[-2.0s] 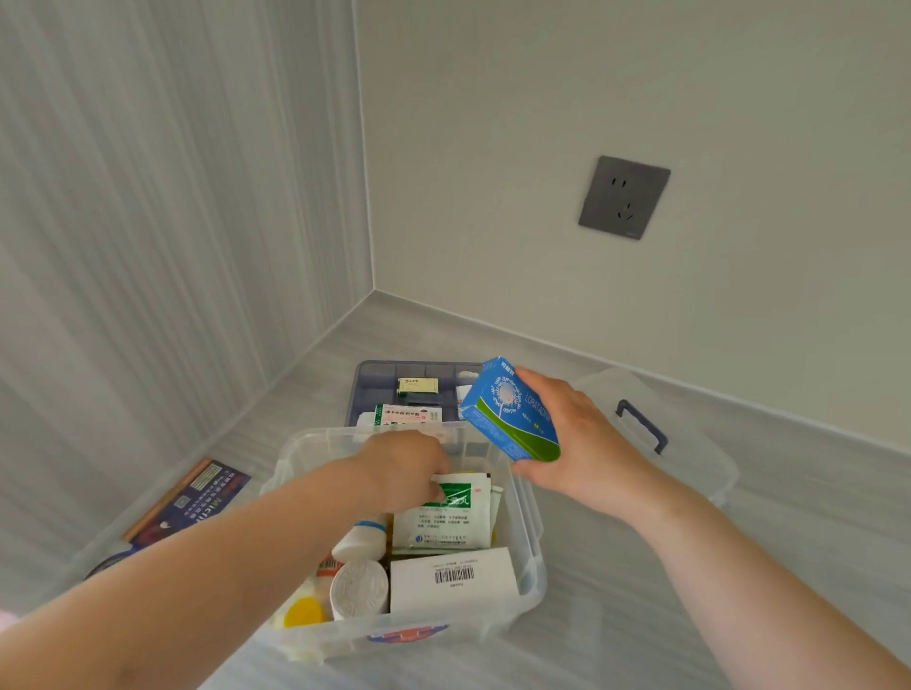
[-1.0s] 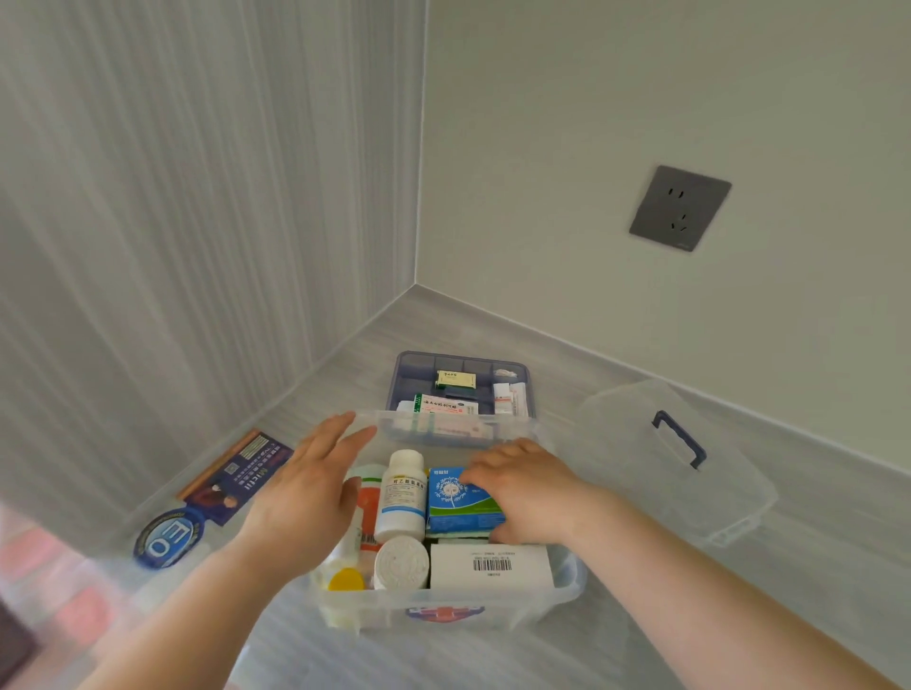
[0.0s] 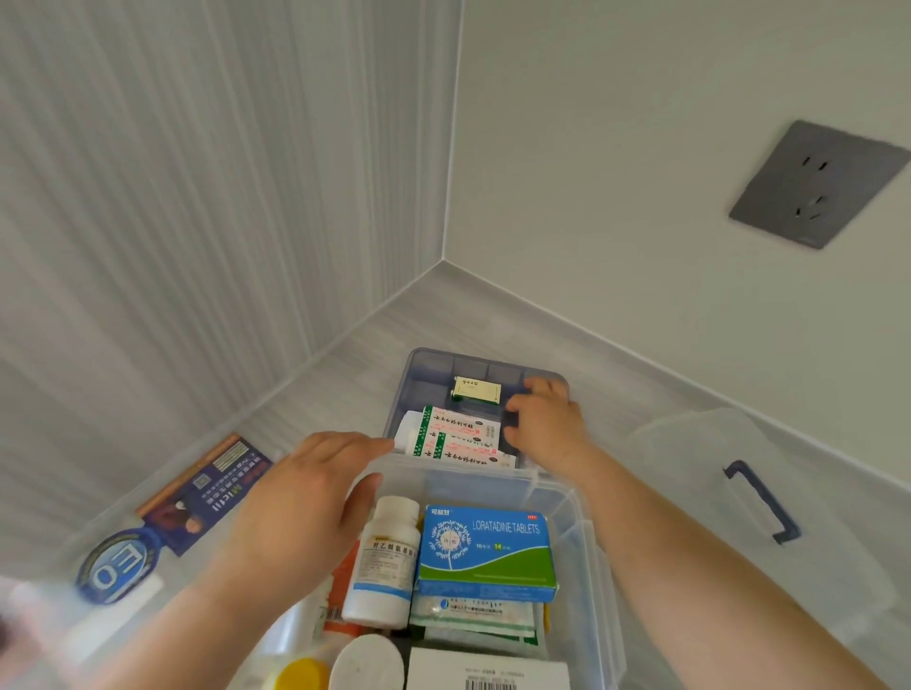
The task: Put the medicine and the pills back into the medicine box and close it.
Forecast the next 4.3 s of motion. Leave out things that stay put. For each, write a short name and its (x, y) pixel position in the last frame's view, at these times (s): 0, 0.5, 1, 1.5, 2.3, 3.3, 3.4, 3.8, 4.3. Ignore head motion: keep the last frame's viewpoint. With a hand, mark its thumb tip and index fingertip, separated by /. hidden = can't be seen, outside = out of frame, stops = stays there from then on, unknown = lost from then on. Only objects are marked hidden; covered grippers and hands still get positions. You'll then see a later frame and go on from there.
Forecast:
purple compartment tray: (477, 411) (546, 375) (474, 527) (445, 571) (442, 584) (427, 599) stops
left hand: (365, 495)/(382, 465) (366, 460)/(385, 428) (246, 525)/(266, 491) (259, 578)/(281, 542) (280, 612)/(289, 540) (258, 567)/(272, 524) (249, 562)/(272, 520) (246, 556)/(264, 514) (240, 552)/(256, 510)
right hand: (505, 418)/(502, 405) (572, 375)/(567, 355) (508, 529)/(500, 478) (477, 581)/(476, 537) (555, 604)/(569, 597) (628, 581)/(624, 544) (639, 591)/(630, 549) (726, 523)/(731, 493) (808, 509)/(782, 500)

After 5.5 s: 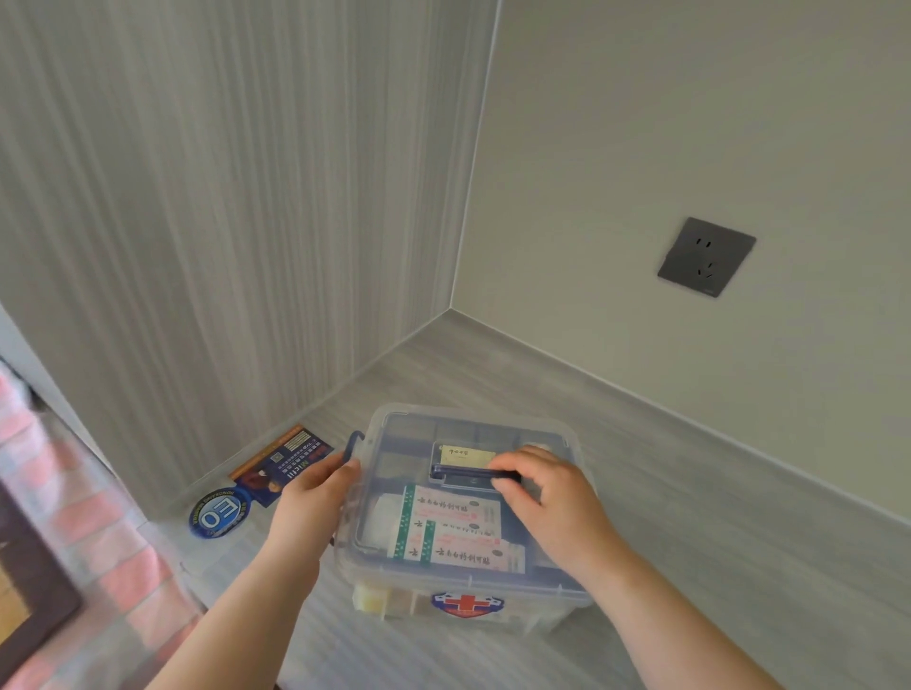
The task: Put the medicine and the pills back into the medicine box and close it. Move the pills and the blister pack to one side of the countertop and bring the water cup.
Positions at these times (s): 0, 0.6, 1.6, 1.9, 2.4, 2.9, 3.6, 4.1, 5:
purple compartment tray: (464, 505) (464, 505) (464, 505) (464, 505) (464, 505) (464, 505) (448, 398) (430, 338) (447, 326)
clear lid with blue handle: (467, 494) (468, 494) (466, 494) (467, 495) (476, 496) (475, 497) (447, 394) (429, 334) (451, 319)
clear plastic first-aid box: (467, 552) (467, 552) (467, 552) (467, 552) (467, 552) (472, 549) (449, 419) (430, 353) (466, 362)
left hand: (354, 457)/(349, 445) (354, 455)/(361, 450) (367, 457)/(367, 435) (364, 453)/(374, 427) (437, 474)/(418, 417) (432, 495)/(434, 445) (488, 491)/(485, 442) (477, 379)/(465, 363) (633, 648)/(629, 655)
right hand: (489, 467)/(474, 456) (486, 476)/(469, 456) (470, 454)/(474, 412) (471, 455)/(474, 412) (569, 471)/(543, 508) (569, 494)/(578, 472) (525, 379)/(549, 365) (487, 324)/(512, 313) outside/(794, 686)

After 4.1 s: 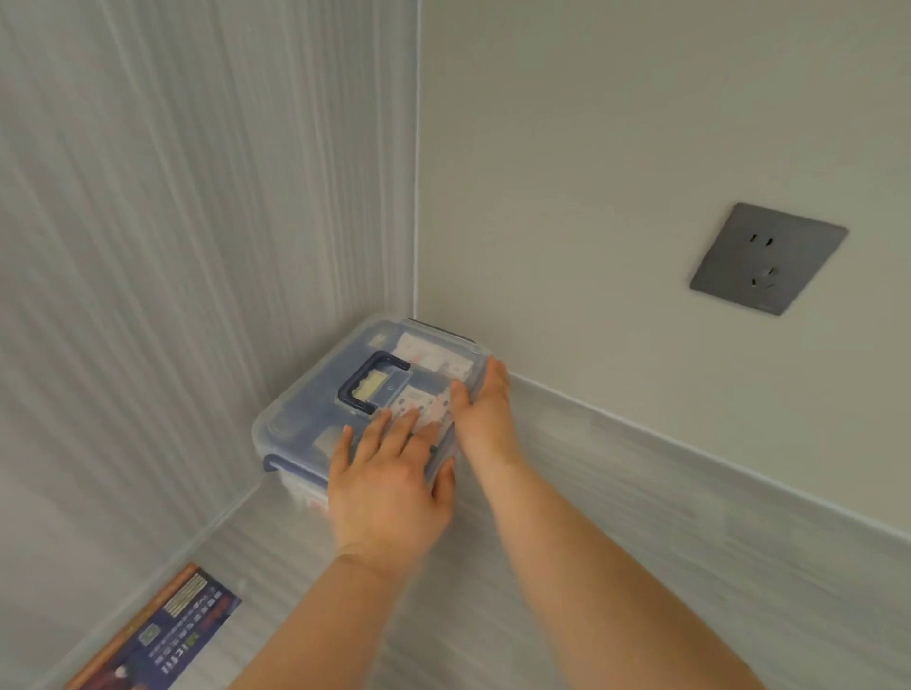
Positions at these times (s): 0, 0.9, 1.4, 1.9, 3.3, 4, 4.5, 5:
purple compartment tray: (377, 404) (404, 376) (404, 376) (404, 376) hidden hidden hidden hidden
clear lid with blue handle: (376, 396) (417, 354) stops
clear plastic first-aid box: (379, 427) (449, 422) stops
left hand: (442, 484)/(424, 453) outside outside outside outside outside unknown
right hand: (454, 379)/(489, 354) outside outside outside outside unknown

